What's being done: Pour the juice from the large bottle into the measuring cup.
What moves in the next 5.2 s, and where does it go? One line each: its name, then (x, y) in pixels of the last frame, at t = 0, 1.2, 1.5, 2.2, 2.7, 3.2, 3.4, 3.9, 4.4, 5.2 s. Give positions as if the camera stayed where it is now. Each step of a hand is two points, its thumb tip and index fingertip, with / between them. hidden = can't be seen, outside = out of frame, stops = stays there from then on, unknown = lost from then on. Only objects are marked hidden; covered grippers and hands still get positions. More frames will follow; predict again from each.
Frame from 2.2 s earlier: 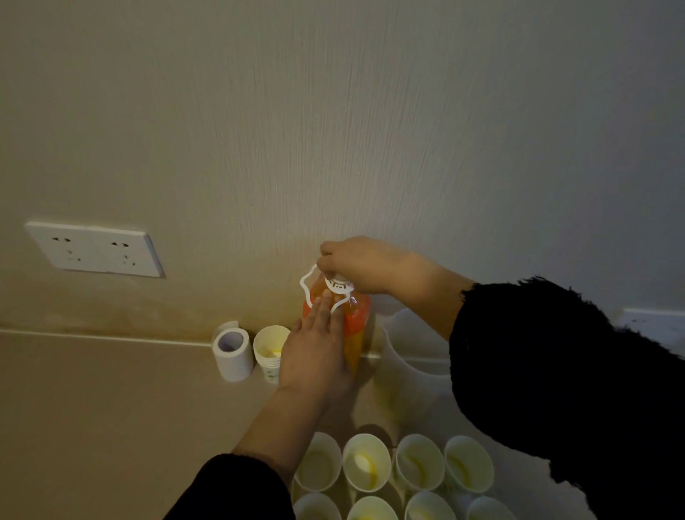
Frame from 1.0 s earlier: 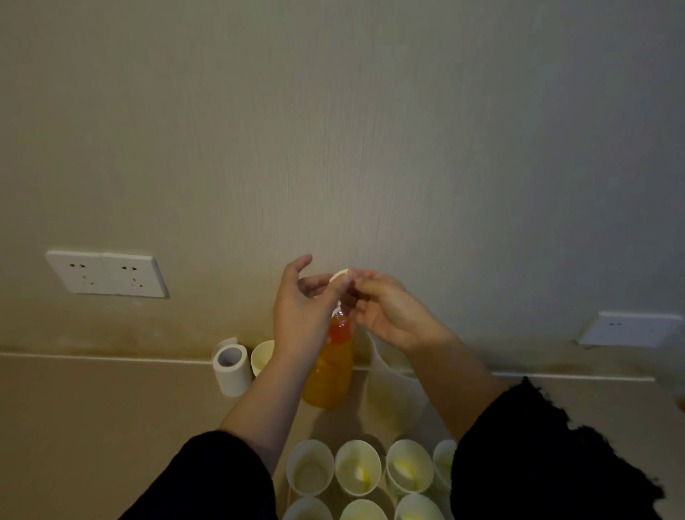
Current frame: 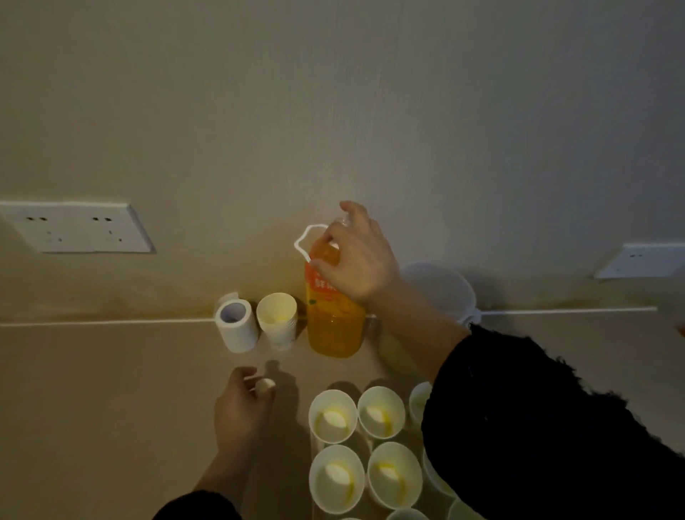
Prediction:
large orange juice bottle: (335, 302) (335, 302) (337, 303) (345, 295) (357, 280) (381, 267) (392, 268) (382, 280) (343, 303) (315, 337)
left hand: (269, 383)/(257, 370) (250, 360)/(248, 355) (287, 336)/(296, 336) (333, 297)/(302, 283) (357, 292)/(310, 286) (410, 304)/(332, 209) (434, 311)/(349, 213) (400, 309)/(354, 230) (377, 324)/(348, 246) (335, 359)/(323, 276)
right hand: (312, 256)/(321, 235) (320, 265)/(331, 255) (322, 245)/(322, 253) (351, 196)/(348, 197) (368, 144)/(372, 152) (429, 5)/(465, 10) outside (440, 110)/(432, 151) (388, 242)/(405, 195) (377, 286)/(395, 254)

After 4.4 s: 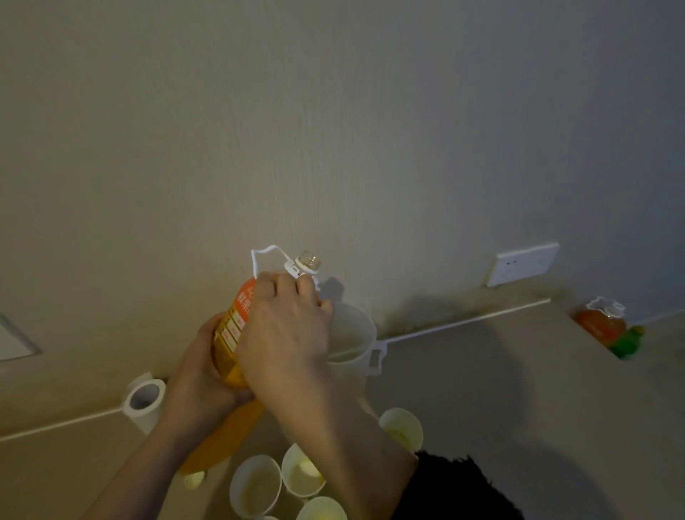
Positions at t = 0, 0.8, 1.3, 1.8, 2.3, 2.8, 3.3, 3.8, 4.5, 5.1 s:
large orange juice bottle: (238, 370) (226, 407) (219, 409) (219, 411) (217, 417) (218, 417) (215, 418) (216, 417) (218, 416) (231, 403)
left hand: (272, 384)/(234, 313) (244, 427)/(225, 343) (237, 429)/(224, 342) (241, 431)/(228, 340) (239, 434)/(226, 343) (234, 432)/(225, 340) (232, 434)/(225, 343) (234, 433)/(227, 342) (239, 432)/(227, 342) (251, 421)/(239, 333)
right hand: (250, 311)/(264, 264) (264, 347)/(283, 311) (272, 343)/(287, 319) (277, 342)/(292, 320) (278, 348)/(293, 327) (278, 347)/(294, 326) (279, 344)/(295, 326) (278, 344)/(294, 324) (279, 343)/(295, 322) (286, 326)/(302, 303)

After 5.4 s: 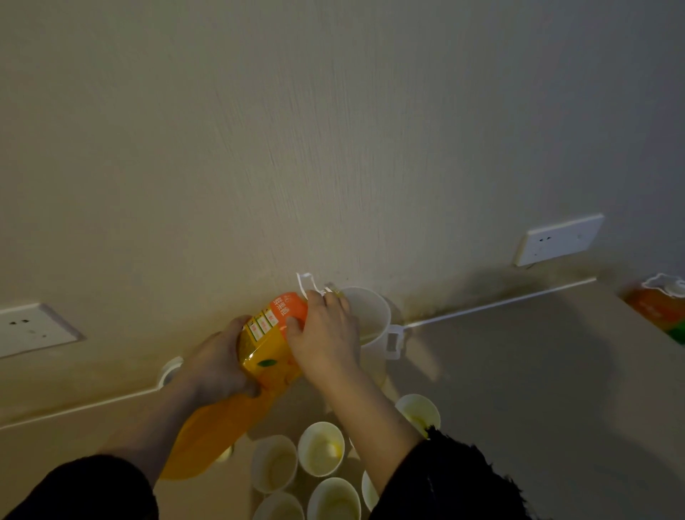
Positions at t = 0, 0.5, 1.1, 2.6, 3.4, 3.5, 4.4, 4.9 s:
right hand: (289, 310)/(308, 286) (286, 310)/(305, 293) (288, 312)/(308, 295) (289, 315)/(307, 298) stops

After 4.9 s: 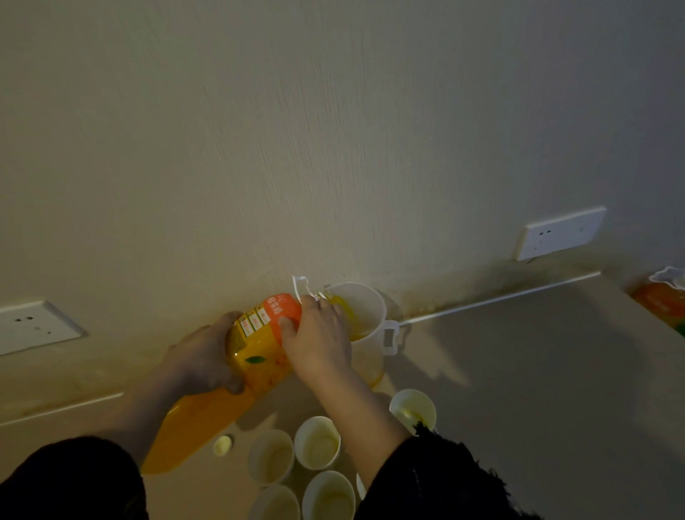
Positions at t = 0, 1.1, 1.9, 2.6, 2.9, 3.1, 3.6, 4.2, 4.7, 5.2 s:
large orange juice bottle: (227, 380) (224, 384) (227, 382) (229, 383) (229, 383) (229, 385) (229, 383) (229, 385) (236, 379) (245, 372)
left hand: (245, 396)/(240, 313) (241, 399)/(237, 316) (246, 398)/(241, 314) (250, 398)/(242, 315) (247, 399)/(243, 316) (248, 401)/(243, 317) (247, 399)/(242, 316) (248, 401)/(242, 315) (256, 393)/(245, 310) (263, 384)/(255, 303)
right hand: (282, 313)/(302, 297) (280, 315)/(300, 299) (285, 316)/(304, 299) (287, 315)/(306, 297) (286, 317)/(305, 300) (285, 317)/(305, 301) (287, 315)/(306, 298) (286, 317)/(305, 303) (289, 308)/(308, 290) (297, 303)/(315, 283)

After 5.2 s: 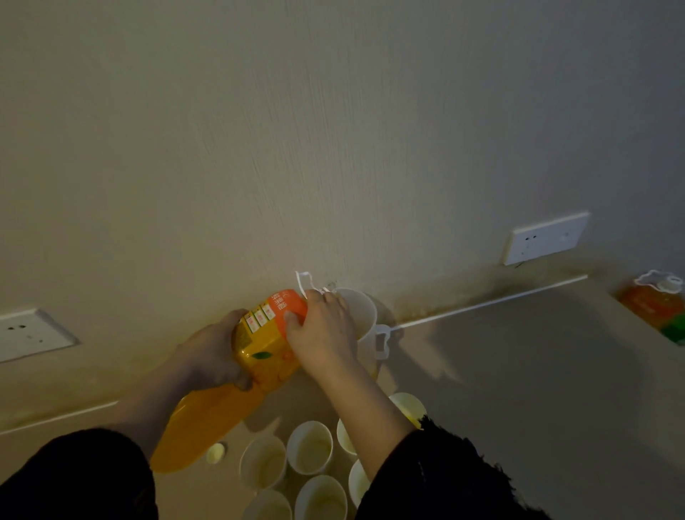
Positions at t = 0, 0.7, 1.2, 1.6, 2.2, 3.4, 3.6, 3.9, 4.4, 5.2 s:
large orange juice bottle: (237, 376) (200, 325) (225, 340) (251, 350) (256, 349) (252, 349) stops
left hand: (255, 389)/(247, 309) (206, 352)/(180, 274) (237, 364)/(195, 309) (228, 337)/(181, 292) (251, 330)/(230, 304) (228, 351)/(219, 311) (226, 356)/(219, 311) (182, 389)/(182, 383) (234, 425)/(219, 411) (221, 434)/(215, 423)
right hand: (288, 308)/(306, 288) (160, 161)/(169, 172) (170, 202)/(152, 208) (208, 250)/(201, 256) (210, 273)/(209, 279) (228, 341)/(230, 310) (216, 335)/(198, 308) (240, 261)/(238, 257) (219, 267)/(211, 272) (230, 271)/(218, 276)

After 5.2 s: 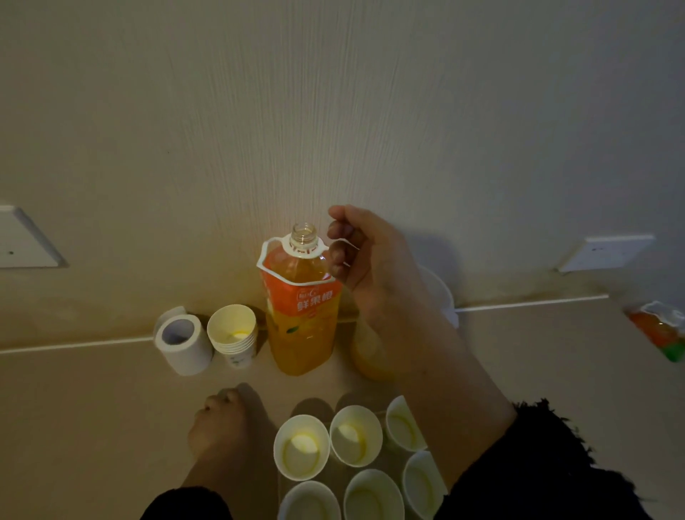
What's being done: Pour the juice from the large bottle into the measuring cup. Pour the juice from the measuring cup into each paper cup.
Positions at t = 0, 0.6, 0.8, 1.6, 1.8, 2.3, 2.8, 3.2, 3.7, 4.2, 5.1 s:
white bottle cap: hidden (271, 235) (317, 207) (304, 225) stops
left hand: (242, 403)/(231, 389) (279, 221)/(226, 171) (307, 186)/(220, 142) (306, 243)/(251, 171) (308, 247)/(245, 171) (310, 251)/(249, 173) (312, 254)/(282, 219) (304, 256)/(275, 216) (306, 254)/(272, 214) (308, 238)/(300, 217) (368, 404)/(372, 392)
right hand: (336, 215)/(326, 219) (321, 219)/(309, 210) (321, 200)/(292, 172) (300, 235)/(285, 218) (301, 240)/(286, 222) (307, 235)/(286, 224) (313, 235)/(290, 240) (275, 230)/(300, 221) (291, 229)/(299, 216) (401, 209)/(389, 211) (445, 308)/(430, 314)

